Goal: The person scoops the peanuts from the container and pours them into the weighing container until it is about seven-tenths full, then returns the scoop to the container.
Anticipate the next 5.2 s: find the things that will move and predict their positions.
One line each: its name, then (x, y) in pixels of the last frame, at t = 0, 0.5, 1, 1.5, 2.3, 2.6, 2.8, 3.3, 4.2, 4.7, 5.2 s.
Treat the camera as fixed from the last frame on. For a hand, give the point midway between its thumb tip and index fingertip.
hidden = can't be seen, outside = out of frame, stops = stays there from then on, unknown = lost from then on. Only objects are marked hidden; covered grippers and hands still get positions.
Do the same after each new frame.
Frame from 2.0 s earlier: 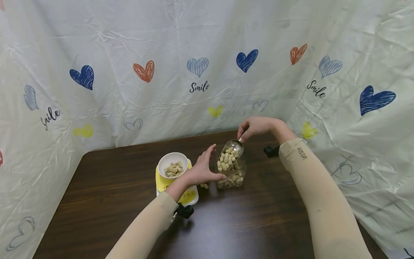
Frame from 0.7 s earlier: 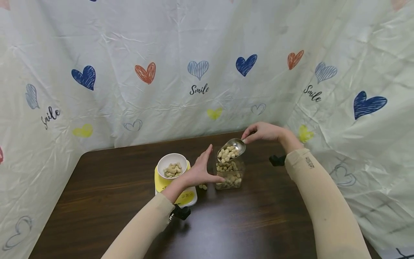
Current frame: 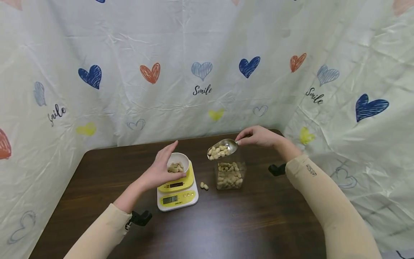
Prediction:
metal scoop: (228, 146) (212, 144) (202, 147) (196, 148) (200, 146) (212, 140) (220, 139) (237, 146) (232, 156) (230, 162) (229, 164)
scoopful of peanuts: (218, 152) (203, 149) (192, 152) (188, 154) (176, 166) (176, 166) (176, 166) hidden hidden hidden hidden
left hand: (187, 158) (173, 163) (175, 165) (175, 166) (175, 166) (174, 162) (179, 158) (207, 159) (227, 159) stops
right hand: (242, 142) (228, 141) (216, 143) (210, 142) (215, 139) (228, 136) (237, 134) (254, 138) (242, 149) (239, 158) (239, 158)

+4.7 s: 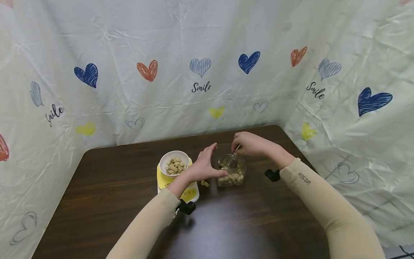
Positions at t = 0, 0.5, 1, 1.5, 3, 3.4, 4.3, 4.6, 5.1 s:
metal scoop: (230, 160) (230, 162) (231, 161) (234, 159) (234, 155) (235, 153) (238, 148) stops
scoopful of peanuts: hidden hidden hidden (225, 165) (227, 163) (226, 162) (229, 156) stops
right hand: (239, 155) (239, 155) (240, 155) (245, 150) (247, 145) (247, 143) (251, 139) stops

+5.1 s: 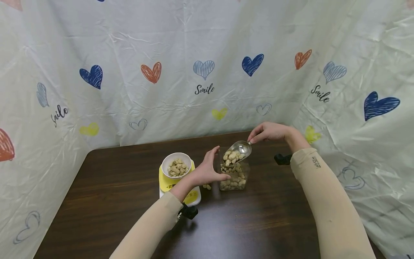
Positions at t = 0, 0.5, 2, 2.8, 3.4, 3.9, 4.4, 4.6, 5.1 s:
metal scoop: (241, 150) (238, 147) (194, 150) (190, 149) (196, 147) (209, 142) (236, 141) (240, 147) (232, 163)
scoopful of peanuts: (232, 157) (229, 155) (183, 154) (176, 163) (175, 166) stops
left hand: (229, 161) (222, 161) (177, 166) stops
right hand: (255, 142) (253, 140) (211, 144) (207, 141) (213, 138) (228, 137) (256, 135) (258, 139) (245, 154)

